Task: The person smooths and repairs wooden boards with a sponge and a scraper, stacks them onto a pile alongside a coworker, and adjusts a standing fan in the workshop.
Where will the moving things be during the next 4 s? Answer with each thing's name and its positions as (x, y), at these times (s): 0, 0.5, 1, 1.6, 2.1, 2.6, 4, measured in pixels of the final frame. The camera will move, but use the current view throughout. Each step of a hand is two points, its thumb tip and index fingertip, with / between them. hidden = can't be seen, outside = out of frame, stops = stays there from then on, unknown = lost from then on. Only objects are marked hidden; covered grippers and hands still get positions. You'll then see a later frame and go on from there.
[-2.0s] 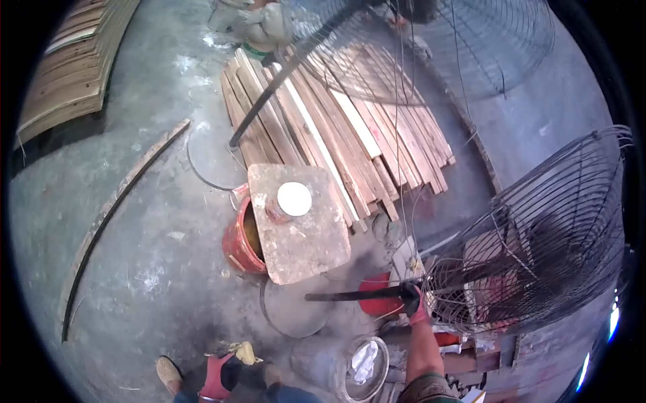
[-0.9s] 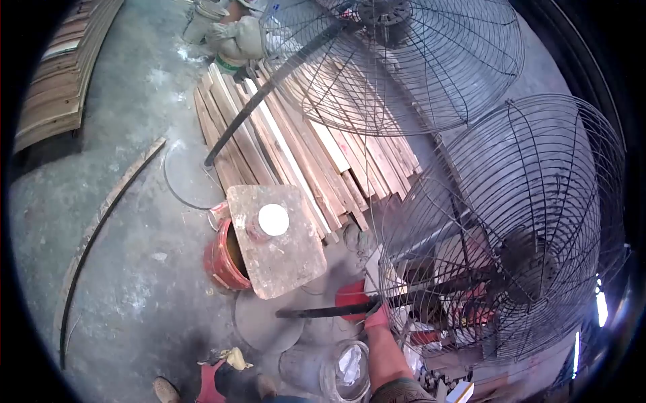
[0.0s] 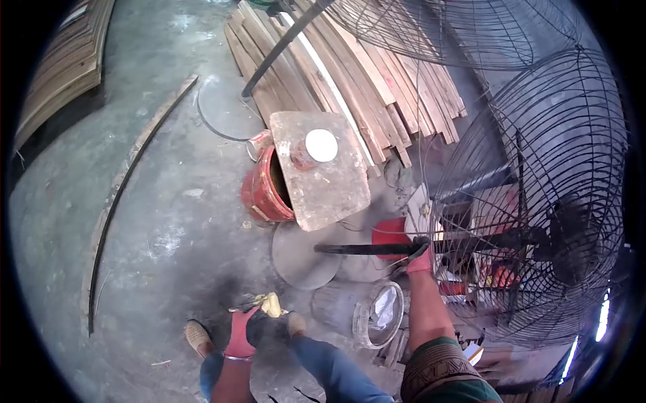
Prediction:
black standing fan with wire cage: (510, 240) (491, 240) (505, 239) (527, 250) (526, 249) (502, 243) (494, 258)
yellow putty-like sponge on a flat blade: (268, 304) (280, 312) (301, 306) (280, 311) (272, 324) outside (222, 379)
left hand: (261, 314)/(261, 304) (275, 317)/(274, 310) (292, 310)/(291, 304) (271, 317)/(272, 309) (264, 330)/(269, 320) outside (223, 391)/(223, 383)
right hand: (427, 236)/(419, 236) (423, 239)/(417, 238) (419, 244)/(417, 241) (411, 259)/(412, 251) (409, 257)/(416, 248) (394, 292)/(403, 299) (397, 265)/(397, 256)

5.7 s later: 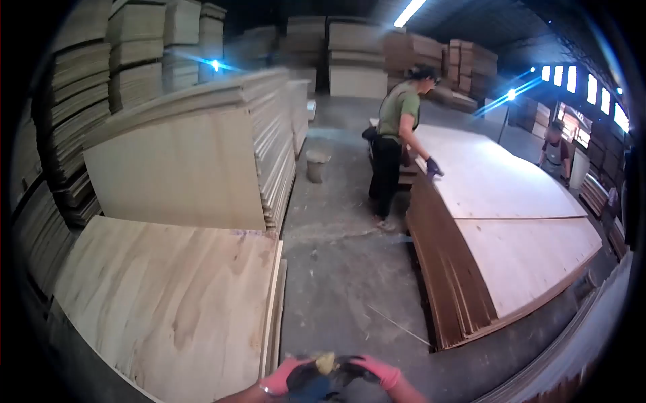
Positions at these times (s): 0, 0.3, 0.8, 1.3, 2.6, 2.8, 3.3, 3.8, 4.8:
yellow putty-like sponge on a flat blade: (324, 364) (347, 236) (333, 151) (332, 118) (339, 94) (337, 91) (328, 85) (313, 87) (315, 79)
narrow metal scraper: hidden hidden hidden (342, 120) (349, 96) (349, 94) (329, 85) (312, 84) (307, 89)
left hand: (314, 374)/(320, 364) (339, 241)/(346, 236) (330, 152)/(333, 152) (329, 116)/(330, 118) (337, 93)/(337, 94) (336, 91)/(336, 91) (327, 85)/(327, 85) (314, 87)/(312, 87) (317, 79)/(316, 79)
right hand: (354, 374)/(345, 360) (362, 241)/(355, 246) (342, 155)/(339, 158) (344, 121)/(342, 123) (358, 104)/(357, 104) (350, 95)/(349, 95) (330, 85)/(328, 85) (314, 85)/(313, 85) (308, 89)/(307, 89)

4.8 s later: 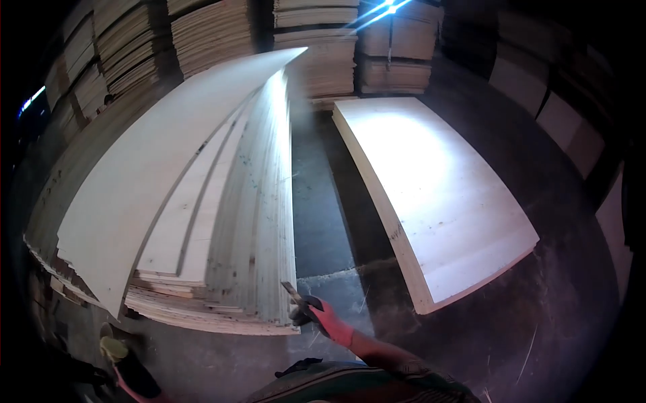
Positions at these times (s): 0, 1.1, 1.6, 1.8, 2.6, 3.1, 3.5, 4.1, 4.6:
yellow putty-like sponge on a flat blade: (113, 349) (84, 324) (352, 154) (379, 177) (372, 162) (370, 182) (361, 160) (382, 169) (143, 317)
narrow metal scraper: (294, 294) (394, 332) (444, 267) (448, 252) (416, 197) (373, 164) (405, 211) (379, 145) (280, 191)
left hand: (117, 364)/(108, 347) (99, 324)/(94, 318) (353, 156)/(346, 150) (378, 177)/(377, 174) (372, 163)/(372, 162) (371, 182)/(370, 183) (361, 160)/(361, 161) (382, 174)/(371, 169) (151, 330)/(134, 327)
right hand: (306, 307)/(295, 301) (394, 336)/(392, 334) (447, 268)/(444, 269) (450, 254)/(447, 255) (420, 196)/(417, 198) (377, 165)/(376, 164) (408, 208)/(410, 209) (386, 149)/(373, 147) (250, 265)/(236, 269)

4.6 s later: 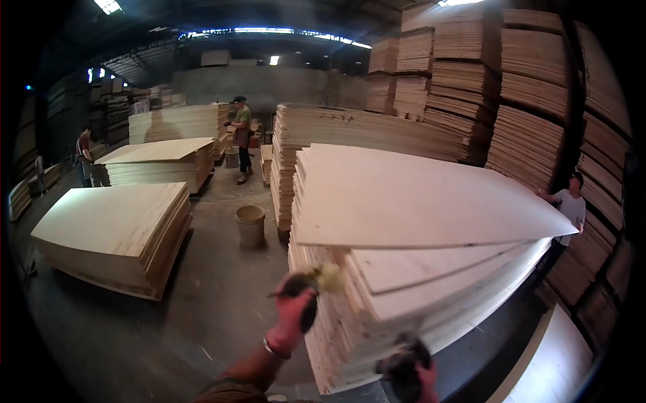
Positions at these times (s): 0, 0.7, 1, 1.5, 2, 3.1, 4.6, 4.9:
yellow putty-like sponge on a flat blade: (323, 278) (308, 213) (312, 212) (325, 223) (312, 212) hidden hidden hidden
narrow metal scraper: (477, 337) (330, 234) (338, 235) hidden hidden hidden hidden hidden
plywood sheet with a grey streak: (419, 196) (377, 177) (368, 175) (439, 237) (471, 261) hidden hidden hidden
left hand: (314, 288)/(309, 271) (306, 217)/(305, 209) (306, 216)/(308, 210) (320, 228)/(322, 219) (318, 230)/(316, 220) unknown
right hand: (416, 357)/(405, 345) (331, 247)/(326, 244) (340, 249)/(334, 246) unknown

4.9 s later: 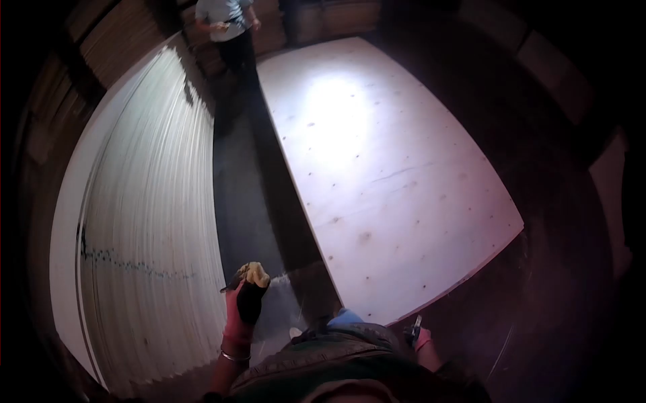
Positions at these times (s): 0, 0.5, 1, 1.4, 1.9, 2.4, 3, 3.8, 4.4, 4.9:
yellow putty-like sponge on a flat blade: (252, 275) (205, 314) (219, 286) (320, 224) (323, 228) (309, 168) (272, 220) (191, 353) (110, 391) (78, 367)
narrow metal scraper: (418, 324) (374, 325) (348, 341) (348, 281) (351, 214) (324, 221) (299, 217) (166, 378) (92, 377) (80, 373)
plywood sheet with brown knots: (71, 217) (71, 217) (71, 217) (71, 217) (71, 217) (71, 217) (71, 217) (71, 217) (71, 217) (65, 276)
left hand: (261, 281)/(257, 271) (207, 318)/(207, 310) (218, 286)/(221, 282) (320, 225)/(321, 223) (320, 233)/(322, 233) (307, 169)/(307, 167) (271, 220)/(269, 219) (216, 370)/(209, 364) (117, 396)/(110, 393) (80, 370)/(76, 364)
right hand: (420, 322)/(414, 323) (377, 322)/(368, 325) (352, 343)/(350, 344) (352, 286)/(354, 287) (353, 222)/(356, 219) (328, 223)/(329, 220) (309, 218)/(308, 218) (175, 374)/(165, 368) (91, 373)/(85, 373) unknown

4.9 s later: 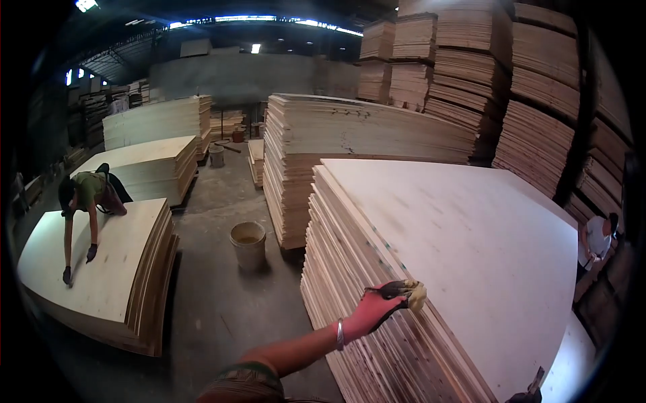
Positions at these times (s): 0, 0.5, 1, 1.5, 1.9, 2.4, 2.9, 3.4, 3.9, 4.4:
yellow putty-like sponge on a flat blade: (410, 294) (359, 194) (338, 158) (333, 160) (323, 160) (307, 157) (302, 168) (340, 182) (356, 182) (365, 141)
narrow metal scraper: (537, 380) (534, 374) (531, 370) (529, 365) (527, 370) (534, 381) (535, 385) (529, 401) outside outside
plywood sheet with brown knots: (469, 237) (448, 217) (418, 179) (458, 200) (461, 216) (446, 228) (440, 222) (455, 227) (473, 246) (478, 241)
left hand: (403, 297)/(406, 284) (355, 189)/(359, 189) (336, 152)/(337, 154) (333, 154)/(332, 157) (323, 151)/(323, 157) (306, 147)/(310, 152) (301, 160)/(304, 162) (337, 181)/(344, 182) (351, 179)/(357, 182) (356, 147)/(360, 141)
right hand: (547, 372)/(541, 367) (529, 383)/(531, 378) (529, 375)/(534, 376) (511, 379)/(523, 382) (523, 380)/(520, 385) (528, 396)/(535, 399) (536, 393)/(538, 398) outside outside outside

